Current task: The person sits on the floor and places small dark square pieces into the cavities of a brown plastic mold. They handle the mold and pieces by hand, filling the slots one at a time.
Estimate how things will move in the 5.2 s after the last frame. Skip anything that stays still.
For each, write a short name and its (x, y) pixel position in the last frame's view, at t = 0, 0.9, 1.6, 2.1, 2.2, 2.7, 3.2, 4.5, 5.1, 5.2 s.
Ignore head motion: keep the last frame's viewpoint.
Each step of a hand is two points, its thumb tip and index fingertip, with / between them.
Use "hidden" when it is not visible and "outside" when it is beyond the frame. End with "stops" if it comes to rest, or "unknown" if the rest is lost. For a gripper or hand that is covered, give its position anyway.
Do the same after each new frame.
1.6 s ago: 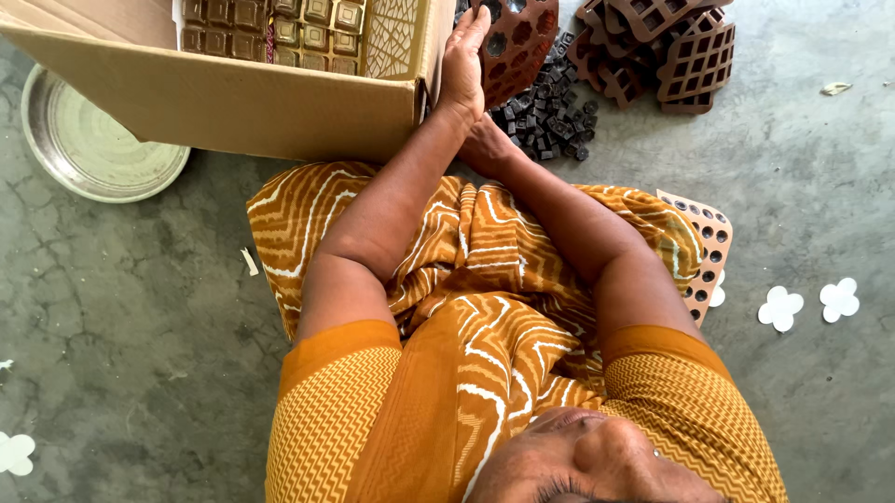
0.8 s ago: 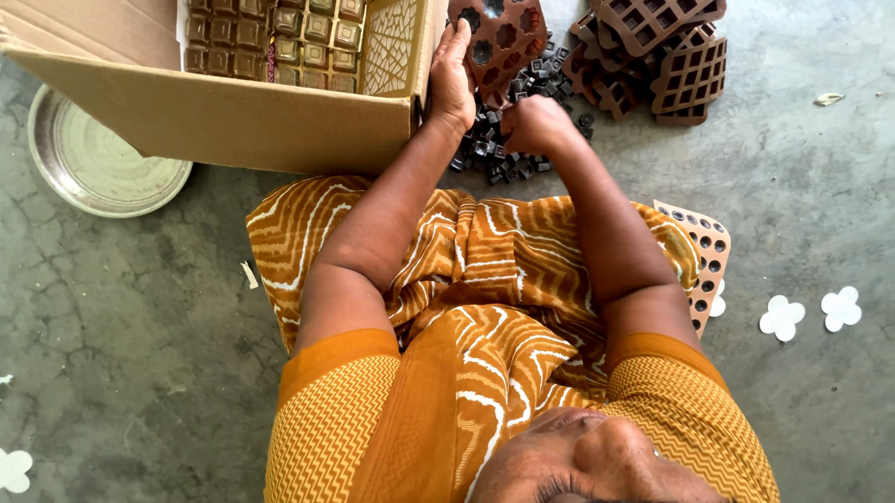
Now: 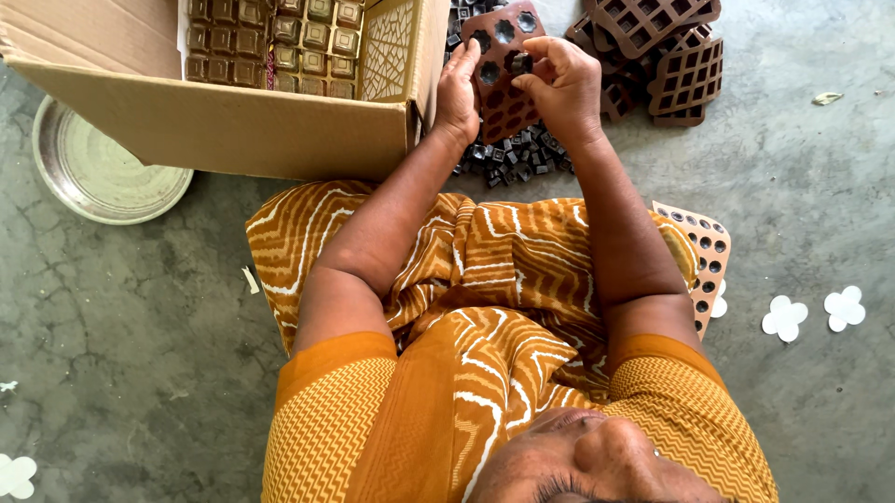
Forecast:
small dark piece: hidden hidden hidden hidden hidden hidden (548, 84) (534, 56) (536, 62) (537, 63)
left hand: (470, 43)/(471, 40) (474, 46)/(490, 41) (481, 50)/(497, 39) (469, 41)/(470, 35) (464, 39)/(473, 30) (463, 35)/(462, 28) (497, 58)/(482, 32) (496, 67)/(485, 34) (502, 71)/(495, 44) (502, 70)/(496, 45)
right hand: (513, 80)/(526, 47) (509, 85)/(516, 61) (520, 78)/(568, 13) (540, 59)/(563, 9) (555, 55)/(563, 29) (542, 112)/(539, 90) (545, 96)/(546, 80) (529, 67)/(534, 43) stops

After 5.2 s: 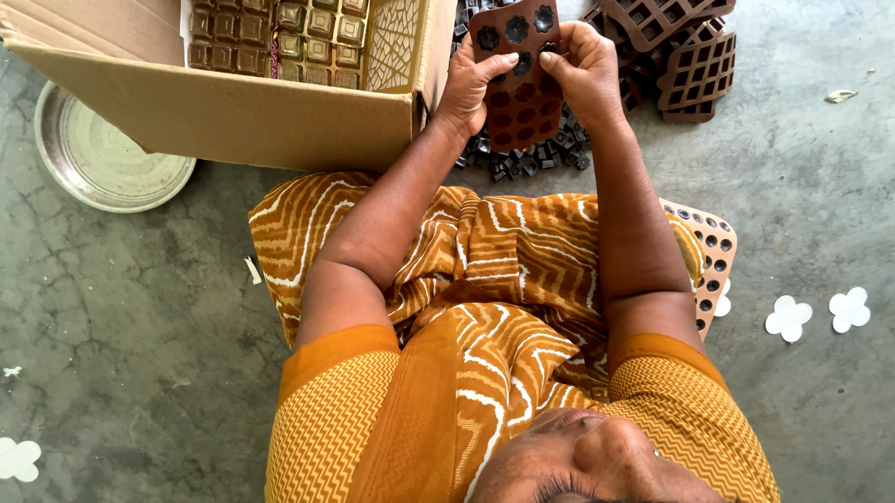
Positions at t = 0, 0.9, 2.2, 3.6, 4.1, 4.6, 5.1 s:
brown flower-cavity mold: (520, 75) (540, 67) (506, 47) (508, 54) (508, 56) (509, 55) (507, 47)
small dark piece: (522, 63) (542, 51) (503, 18) stops
small dark piece: (548, 53) (570, 44) (525, 12) hidden hidden hidden (526, 14)
left hand: (512, 60)/(506, 34) (532, 70)/(522, 35) (489, 35)/(482, 8) (490, 36)/(484, 16) (490, 38)/(486, 17) (489, 38)/(483, 18) (491, 37)/(484, 10)
right hand: (540, 53)/(542, 38) (570, 36)/(572, 30) (551, 84)/(556, 71) (499, 170)/(492, 163) (495, 160)/(495, 166) (493, 163)/(495, 168) (507, 145)/(513, 143)

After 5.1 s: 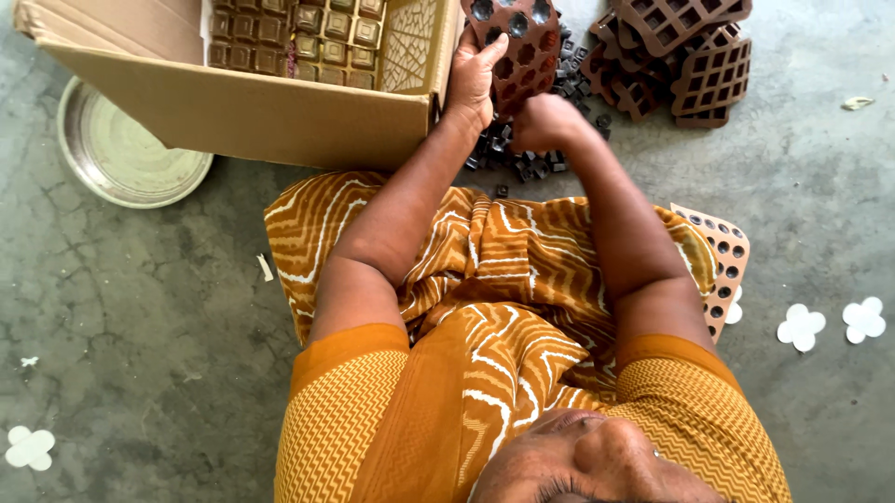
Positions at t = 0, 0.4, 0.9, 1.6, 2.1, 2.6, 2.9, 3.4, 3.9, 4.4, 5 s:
small dark piece: (517, 24) (522, 26) (524, 28) (530, 36) (539, 43) (537, 43) (522, 21) (518, 14) (510, 17) (514, 11) (534, 22)
small dark piece: (540, 14) (542, 13) (545, 17) (551, 25) (560, 35) (558, 35) (552, 25) (541, 8) (533, 7) (538, 2) (557, 19)
small dark piece: hidden (535, 63) (516, 66) (516, 75) (519, 80) (518, 83) (501, 62) (501, 60) hidden hidden (510, 64)
left hand: (504, 37)/(497, 10) (505, 37)/(504, 14) (507, 37)/(506, 16) (512, 45)/(513, 23) (518, 51)/(521, 29) (517, 50)/(521, 30) (500, 31)/(498, 4) (507, 31)/(486, 4) (512, 43)/(489, 3) (512, 35)/(494, 1) (521, 41)/(518, 8)
right hand: (518, 145)/(525, 143) (550, 64)/(553, 66) (522, 77)/(529, 75) (528, 77)/(530, 76) (532, 80)/(533, 83) (524, 80)/(535, 88) (501, 129)/(503, 135) (437, 163)/(436, 154) (472, 165)/(463, 168) (509, 195)/(488, 191) (550, 51)/(556, 41)

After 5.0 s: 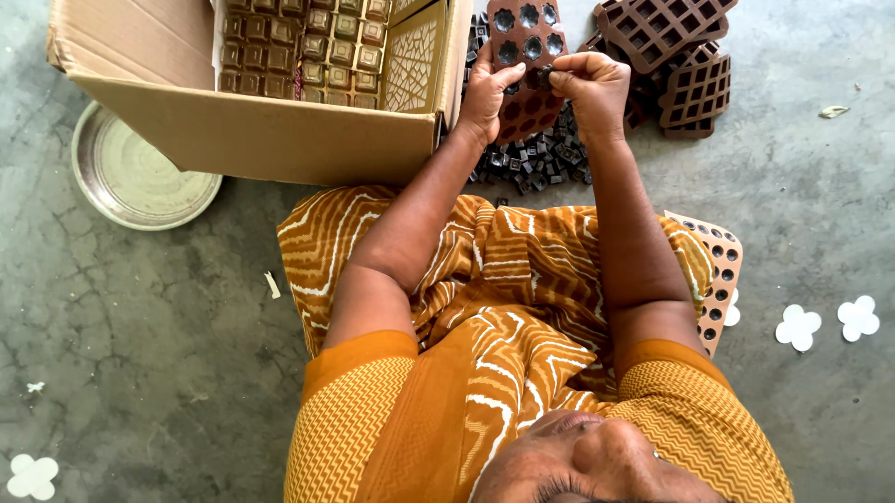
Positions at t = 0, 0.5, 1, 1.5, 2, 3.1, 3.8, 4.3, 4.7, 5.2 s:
brown flower-cavity mold: (529, 70) (530, 78) (526, 79) (524, 78) (520, 79) (528, 82) (525, 87) stops
small dark piece: (545, 74) (536, 85) (533, 84) (534, 85) (530, 83) (530, 95) (534, 90) (529, 89) (530, 84) (531, 82)
right hand: (550, 73)/(556, 63) (541, 80)/(544, 73) (541, 81)/(543, 64) (534, 93)/(543, 85) (532, 92)/(535, 85) (532, 91)/(534, 86) (538, 82)/(541, 79) (525, 98)/(533, 92) (529, 95)/(535, 91) (535, 91)/(531, 89)

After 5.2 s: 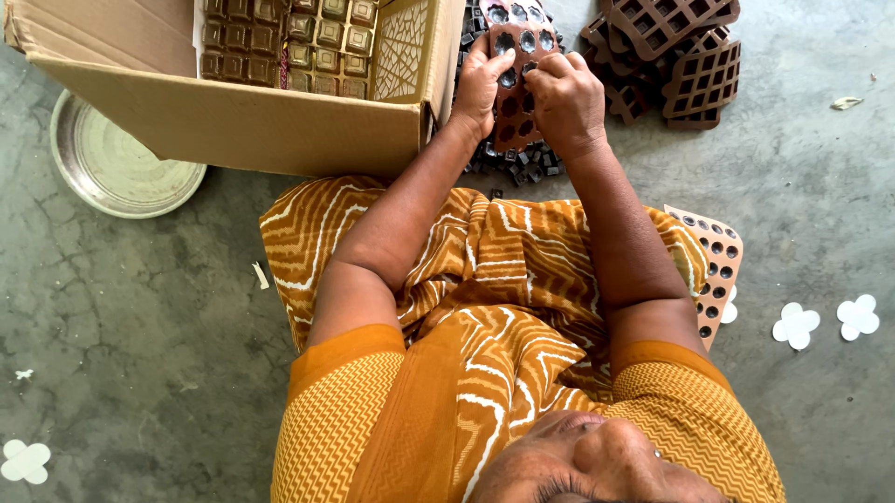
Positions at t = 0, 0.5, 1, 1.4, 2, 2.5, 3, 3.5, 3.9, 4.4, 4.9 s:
brown flower-cavity mold: (520, 73) (524, 75) (523, 52) (527, 50) (523, 55) (520, 49) (511, 62) (504, 65) (512, 65) (524, 74) (527, 76)
small dark piece: (527, 41) (527, 41) (527, 28) (527, 17) (522, 18) (519, 16) (509, 29) (503, 36) (511, 38) (526, 46) (527, 45)
small dark piece: (547, 39) (547, 38) (548, 31) (548, 24) (548, 14) (541, 10) (530, 24) (524, 31) (529, 32) (552, 40) (552, 41)
small dark piece: (506, 75) (505, 75) (504, 67) (503, 60) (499, 63) (494, 67) (490, 71) (485, 74) (493, 74) (502, 83) (504, 83)
small dark piece: (529, 70) (528, 72) (525, 54) (529, 50) (525, 54) (522, 51) (512, 60) (507, 67) (515, 67) (528, 77) (530, 78)
small dark piece: hidden hidden hidden hidden hidden hidden (555, 116) (559, 95) (571, 67) (554, 70) (555, 71)
left hand: (510, 51)/(513, 29) (509, 49)/(513, 30) (521, 37)/(514, 9) (519, 35)/(514, 9) (514, 38)/(509, 12) (511, 36)/(505, 10) (501, 45)/(495, 20) (498, 51)/(495, 29) (500, 54)/(489, 25) (512, 57)/(514, 31) (512, 60)/(512, 38)
right hand: (533, 79)/(529, 78) (559, 51)/(555, 57) (473, 116)/(480, 105) (431, 152)/(433, 128) (440, 145)/(444, 139) (511, 151)/(504, 139) (556, 92)/(541, 90) (565, 92)/(557, 71) (580, 61)/(585, 38) (557, 68)/(563, 64) (564, 60)/(568, 58)

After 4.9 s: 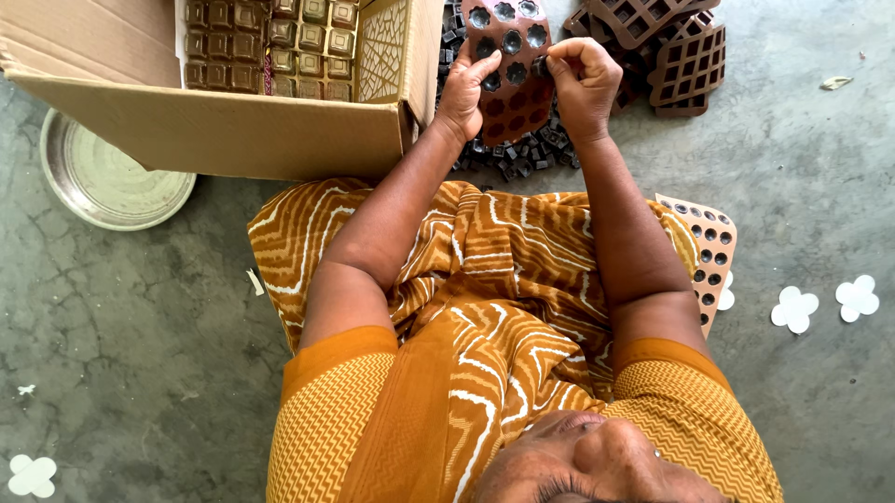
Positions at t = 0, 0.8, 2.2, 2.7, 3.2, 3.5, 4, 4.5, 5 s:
brown flower-cavity mold: (513, 73) (516, 76) (514, 78) (527, 73) (513, 70) (508, 67) (503, 61) stops
small dark piece: (512, 42) (518, 48) (516, 49) (525, 39) (507, 25) (503, 24) stops
small dark piece: (537, 36) (542, 41) (540, 45) (551, 33) (530, 18) (526, 17) (513, 13) stops
small dark piece: (491, 81) (494, 85) (493, 85) (505, 72) (498, 67) (494, 64) stops
small dark piece: (516, 74) (521, 78) (518, 81) (529, 71) (514, 55) (510, 54) (502, 48) (507, 47) (509, 46)
small dark piece: (540, 66) (544, 72) (542, 73) (554, 65) (538, 47) (534, 46) (524, 39) (531, 39) (532, 38)
small dark piece: hidden hidden hidden hidden hidden hidden (550, 64) (508, 86) (498, 88)
left hand: (497, 57)/(497, 35) (503, 60)/(504, 36) (503, 61)/(502, 41) (520, 71)/(515, 44) (504, 56)/(500, 36) (499, 54)/(494, 33) (484, 46)/(485, 26) stops
right hand: (549, 55)/(552, 52) (538, 73)/(547, 38) (540, 76)/(546, 43) (555, 73)/(564, 41) (585, 111)/(592, 106) (587, 98)/(586, 94) (552, 65)/(557, 53) (499, 84)/(510, 61) (499, 95)/(504, 61)

